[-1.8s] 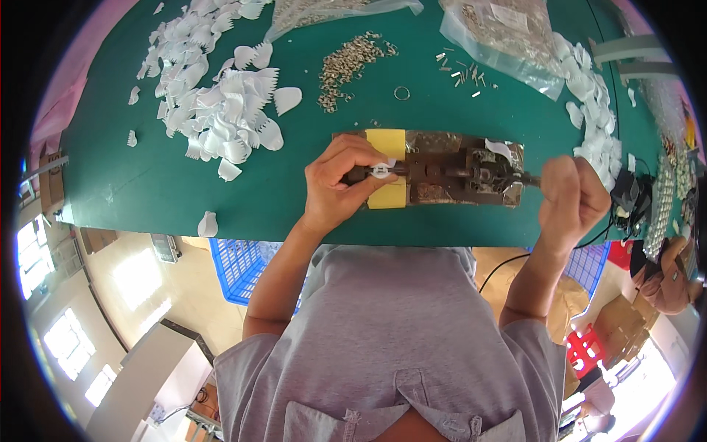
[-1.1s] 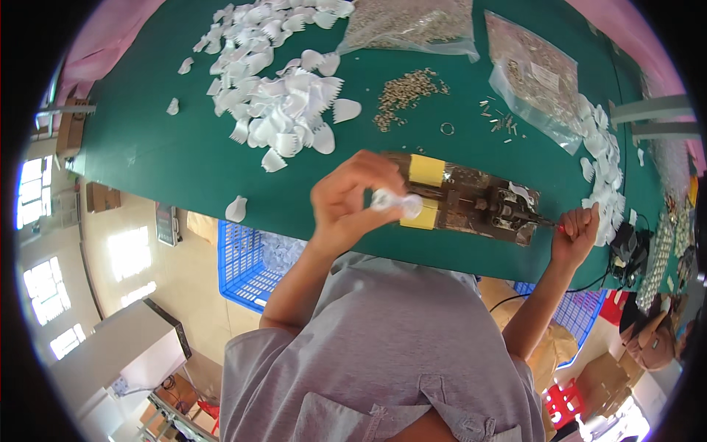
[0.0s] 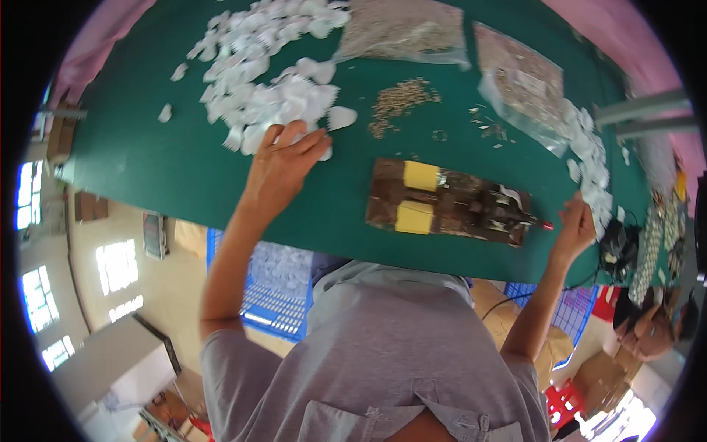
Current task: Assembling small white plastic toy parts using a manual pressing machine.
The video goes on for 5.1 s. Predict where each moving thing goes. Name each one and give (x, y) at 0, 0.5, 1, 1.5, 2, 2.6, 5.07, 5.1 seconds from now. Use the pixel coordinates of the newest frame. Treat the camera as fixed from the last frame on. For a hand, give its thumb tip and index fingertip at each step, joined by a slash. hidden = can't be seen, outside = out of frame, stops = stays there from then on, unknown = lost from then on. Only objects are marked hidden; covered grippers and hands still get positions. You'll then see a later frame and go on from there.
white toothed plastic half: hidden (375, 170) (417, 209) (418, 204) (413, 206) (418, 203) stops
white toothed plastic half: hidden (577, 174) (577, 174) (555, 167) (496, 162) (424, 177) hidden hidden
left hand: (305, 158)/(324, 141) (363, 176)/(366, 169) (394, 216)/(406, 201) (405, 206)/(415, 187) (403, 209)/(412, 195) (412, 203)/(409, 155) (417, 208)/(417, 190) (417, 207)/(417, 190)
right hand: (576, 196)/(566, 202) (451, 136)/(453, 129) (520, 152)/(521, 143) (553, 167)/(555, 156) (494, 167)/(507, 158) (429, 184)/(426, 169) (428, 199)/(428, 194) (428, 199)/(429, 193)

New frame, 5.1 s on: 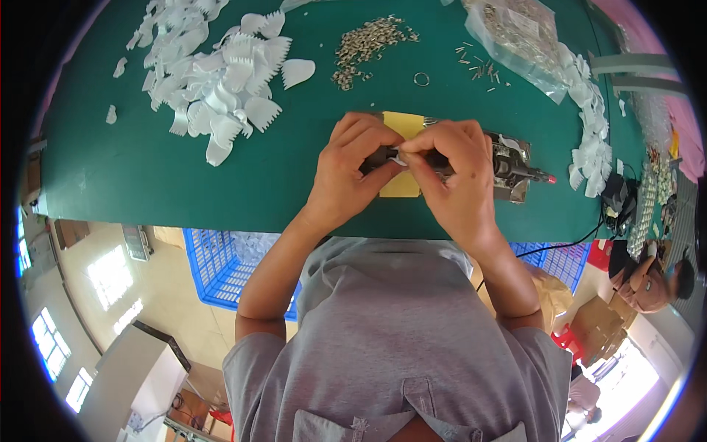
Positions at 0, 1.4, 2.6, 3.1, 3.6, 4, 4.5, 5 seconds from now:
red-tipped press lever: (548, 178) (548, 178) (548, 178) (548, 178) (548, 178) (548, 178) (548, 178) (565, 189)
small metal pin: hidden hidden hidden hidden (462, 55) (418, 154) stops
right hand: (411, 157)/(412, 151) (417, 149)/(418, 144) (422, 172)/(422, 166) (472, 75)/(472, 70) (459, 82)/(464, 78) (426, 162)/(425, 146) (559, 161)/(561, 151) (580, 164)/(568, 182)

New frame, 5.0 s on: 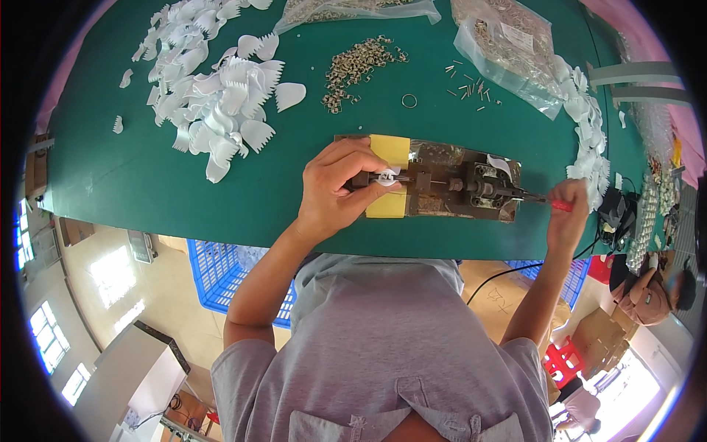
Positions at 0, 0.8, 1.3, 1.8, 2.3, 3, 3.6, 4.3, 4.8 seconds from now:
red-tipped press lever: (559, 204) (548, 200) (539, 197) stops
white toothed plastic half: (387, 181) (387, 182) (387, 182) (386, 185) (382, 183) (386, 178) (398, 118) (407, 121) (415, 138)
white toothed plastic half: (388, 172) (387, 173) (387, 173) (386, 174) (382, 171) (394, 156) (398, 106) (398, 101) (403, 116)
left hand: (390, 184)/(382, 167) (391, 186)/(382, 169) (392, 186)/(383, 169) (385, 184)/(379, 178) (376, 190)/(369, 156) (374, 190)/(369, 152) (389, 141)/(390, 115) (389, 128)/(391, 110) (390, 137)/(395, 125)
right hand: (576, 179)/(563, 197) (587, 175)/(576, 204) (547, 173)/(549, 171) (394, 176)/(398, 175) (395, 186)/(397, 172) (405, 188)/(408, 156) (402, 131)/(411, 104) (426, 137)/(427, 114) (437, 138)/(429, 122)

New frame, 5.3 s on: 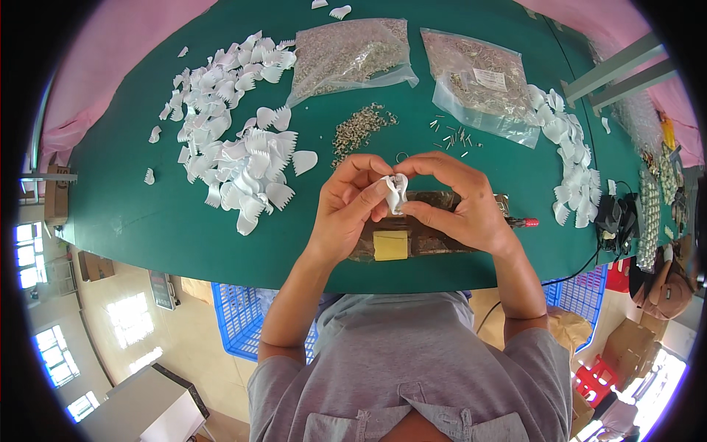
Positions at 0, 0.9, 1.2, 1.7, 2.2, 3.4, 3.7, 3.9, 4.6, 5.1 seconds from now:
white toothed plastic half: (393, 196) (410, 184) (416, 180) (425, 189) (425, 189) (433, 135) (436, 140) (437, 149) (444, 156) (438, 146)
white toothed plastic half: (401, 189) (408, 165) (414, 162) (428, 184) (428, 184) (442, 137) (445, 140) (446, 150) (453, 157) (448, 143)
left hand: (383, 189)/(382, 167) (395, 192)/(398, 180) (399, 182)/(398, 173) (411, 168)/(414, 153) (399, 186)/(411, 164) (424, 158)/(435, 120) (428, 163)/(441, 125) (427, 163)/(440, 129) (431, 162)/(452, 135) (427, 171)/(441, 134)
right hand: (407, 211)/(402, 172) (418, 196)/(414, 171) (424, 190)/(418, 168) (431, 166)/(431, 139) (454, 182)/(443, 160) (431, 159)/(446, 119) (433, 161)/(448, 124) (437, 166)/(449, 125) (441, 174)/(463, 128) (445, 158)/(454, 119)

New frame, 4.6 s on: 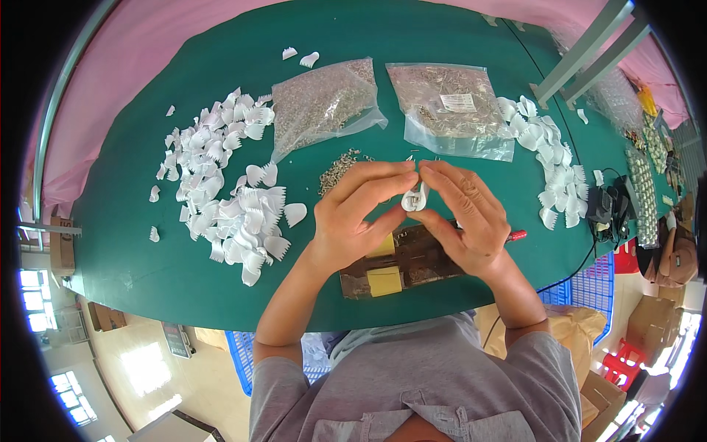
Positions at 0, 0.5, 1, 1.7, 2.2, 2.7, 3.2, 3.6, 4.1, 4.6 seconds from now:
white toothed plastic half: (410, 200) (408, 188) (402, 180) (402, 178) (397, 179) (397, 173) (405, 189) (404, 192) (407, 199) (399, 183)
white toothed plastic half: (421, 197) (419, 181) (411, 174) (413, 172) (408, 173) (411, 167) (418, 182) (417, 186) (422, 186) (411, 174)
left hand: (405, 202)/(417, 177) (405, 208)/(412, 173) (403, 199)/(406, 168) (398, 193)/(405, 165) (398, 198)/(400, 168) (396, 188)/(397, 157) (411, 205)/(410, 170) (409, 207)/(408, 176) (405, 203)/(414, 179) (402, 197)/(406, 166)
right hand: (416, 212)/(426, 168) (419, 194)/(422, 157) (410, 190)/(413, 158) (411, 188)/(411, 164) (410, 185)/(414, 157) (408, 185)/(415, 156) (420, 196)/(423, 159) (416, 203)/(418, 166) (423, 195)/(426, 161) (415, 190)/(414, 153)

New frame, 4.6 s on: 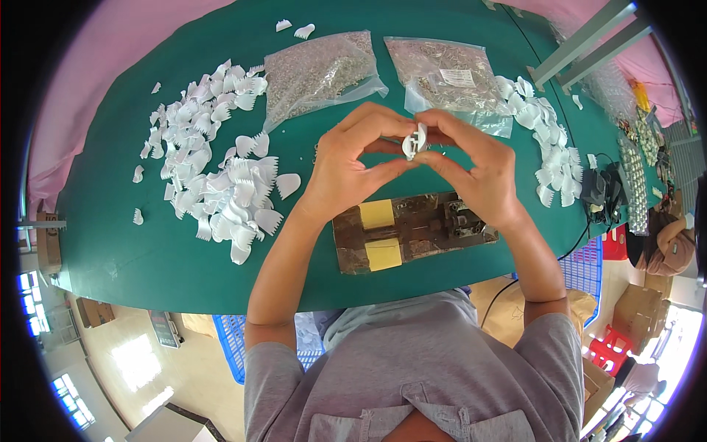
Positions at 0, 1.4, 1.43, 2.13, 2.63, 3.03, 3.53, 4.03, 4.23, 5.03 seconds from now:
white toothed plastic half: (410, 145) (384, 138) (384, 138) (395, 146) (376, 124) (380, 252) (387, 243) (380, 238) (381, 240) (369, 236)
left hand: (407, 164)/(414, 131) (380, 145)/(383, 133) (380, 145)/(384, 133) (384, 152)/(392, 138) (369, 131)/(376, 114) (365, 257)/(370, 247) (371, 260)/(372, 247) (372, 245)/(372, 216) (375, 246)/(372, 215) (364, 238)/(363, 235)
right hand: (422, 156)/(423, 118) (395, 140)/(394, 136) (396, 139)/(395, 136) (405, 153)/(407, 151) (453, 160)/(456, 159) (453, 179)/(458, 173) (416, 216)/(417, 208) (410, 199)/(416, 191) (415, 175)/(418, 170) (563, 184)/(563, 182)

